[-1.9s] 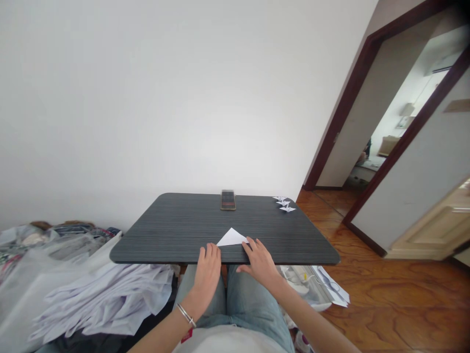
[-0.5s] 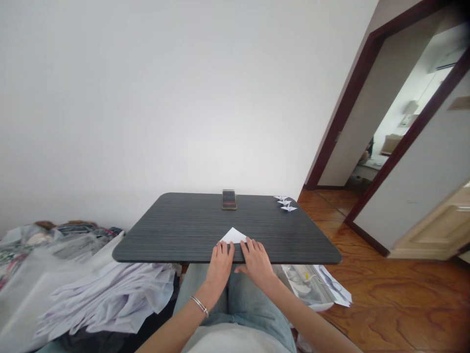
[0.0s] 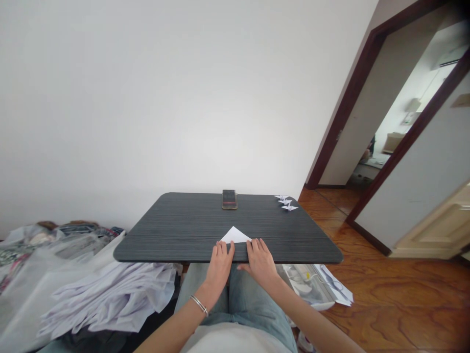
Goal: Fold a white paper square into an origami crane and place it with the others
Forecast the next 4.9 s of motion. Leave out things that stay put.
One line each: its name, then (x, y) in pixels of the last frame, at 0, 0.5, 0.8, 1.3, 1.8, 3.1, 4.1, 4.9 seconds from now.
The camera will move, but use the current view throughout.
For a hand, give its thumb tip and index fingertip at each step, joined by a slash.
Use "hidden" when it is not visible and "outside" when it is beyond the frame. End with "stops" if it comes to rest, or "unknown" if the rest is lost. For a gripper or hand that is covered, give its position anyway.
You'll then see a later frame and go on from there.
white origami paper square: (234, 235) (234, 237) (234, 237) (233, 237) (234, 237) (232, 239) (238, 255) (240, 250)
left hand: (226, 256)/(231, 241) (222, 256)/(226, 242) (221, 257)/(227, 242) (222, 257)/(231, 242) (220, 259)/(225, 244) (226, 249)/(228, 238) (233, 268)/(236, 265) (212, 250)/(216, 244)
right hand: (237, 264)/(247, 242) (241, 265)/(248, 243) (241, 272)/(242, 241) (242, 274)/(235, 241) (244, 271)/(244, 242) (248, 266)/(246, 250) (239, 263)/(240, 271) (245, 260)/(246, 266)

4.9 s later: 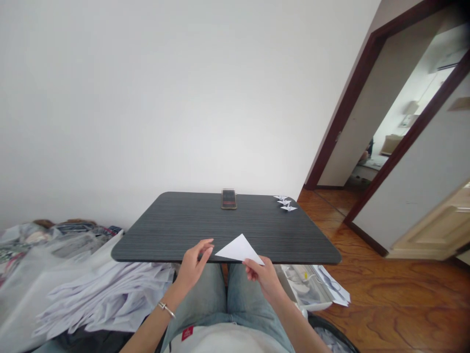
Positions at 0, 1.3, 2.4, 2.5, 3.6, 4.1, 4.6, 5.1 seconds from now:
white origami paper square: (239, 250) (230, 243) (238, 241) (238, 242) (247, 267) (243, 272) (237, 262) (236, 265)
left hand: (211, 250)/(215, 244) (219, 246)/(215, 258) (213, 244)/(219, 237) (213, 245)/(219, 237) (224, 247)/(229, 249) (224, 246)/(226, 242) (238, 251)/(226, 228) (230, 249)/(230, 235)
right hand: (244, 260)/(246, 267) (256, 250)/(254, 260) (260, 247)/(258, 260) (260, 247)/(258, 260) (259, 246)/(253, 259) (246, 256)/(248, 264) (244, 260)/(239, 264) (248, 255)/(246, 261)

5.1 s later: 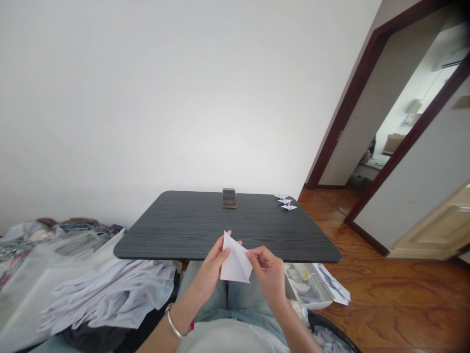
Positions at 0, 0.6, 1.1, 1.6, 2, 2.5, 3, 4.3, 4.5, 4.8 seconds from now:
white origami paper square: (236, 263) (234, 264) (235, 263) (238, 261) (235, 245) (233, 249) (235, 251) stops
left hand: (231, 247)/(231, 233) (230, 251)/(236, 249) (226, 255)/(224, 230) (222, 259)/(225, 262) (222, 250)/(214, 260) (226, 253)/(218, 260) (229, 255)/(218, 264) (234, 246)/(222, 251) (234, 246)/(224, 247) (238, 251)/(232, 235)
right hand: (248, 253)/(246, 259) (256, 253)/(246, 252) (249, 265)/(243, 264) (251, 262)/(248, 263) (252, 251)/(251, 262) (246, 255)/(247, 262) (244, 258)/(241, 262) (246, 252)/(252, 262) (246, 253)/(253, 263) (247, 252)/(251, 250)

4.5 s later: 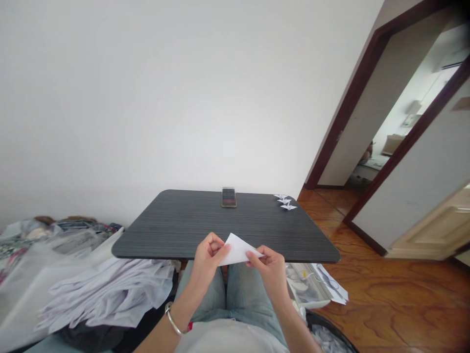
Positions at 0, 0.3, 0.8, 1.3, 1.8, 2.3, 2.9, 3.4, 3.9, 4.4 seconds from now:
left hand: (233, 245)/(223, 246) (237, 250)/(232, 234) (235, 248)/(229, 228) (236, 249)/(229, 235) stops
right hand: (246, 252)/(252, 262) (246, 251)/(250, 249) (256, 244)/(253, 248) (256, 245)/(254, 247) (261, 241)/(256, 248) (261, 243)/(258, 247) (265, 240)/(258, 248) (257, 245)/(255, 250) (258, 244)/(255, 254) (266, 240)/(259, 245)

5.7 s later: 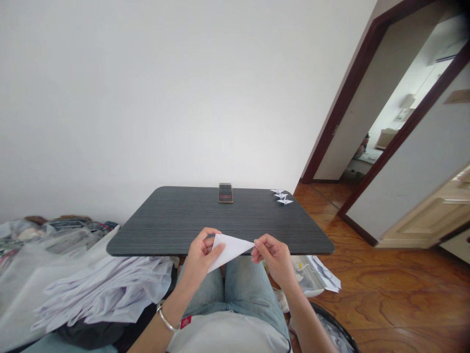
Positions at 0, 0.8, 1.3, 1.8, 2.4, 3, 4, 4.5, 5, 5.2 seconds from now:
white origami paper square: (228, 248) (226, 250) (226, 250) (230, 253) (237, 251) (240, 246) (241, 244) stops
right hand: (254, 240)/(255, 252) (259, 238)/(256, 245) (255, 239)/(254, 248) (242, 248)/(244, 257) (234, 250)/(229, 252) (237, 245)/(234, 250) (244, 242)/(239, 250) stops

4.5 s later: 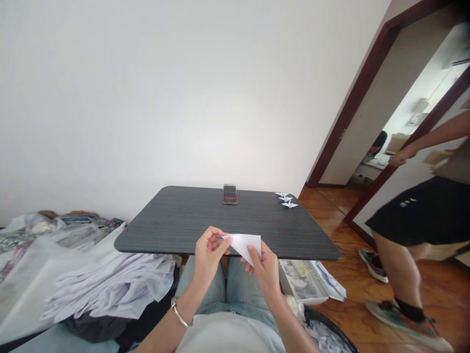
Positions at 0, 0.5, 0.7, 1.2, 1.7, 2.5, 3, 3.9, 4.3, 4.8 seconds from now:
left hand: (233, 238)/(225, 237) (230, 237)/(223, 235) (228, 236)/(224, 237) (228, 236)/(223, 238) (227, 237)/(225, 234) (216, 229)/(224, 232) (222, 232)/(224, 243) (228, 242)/(220, 245) stops

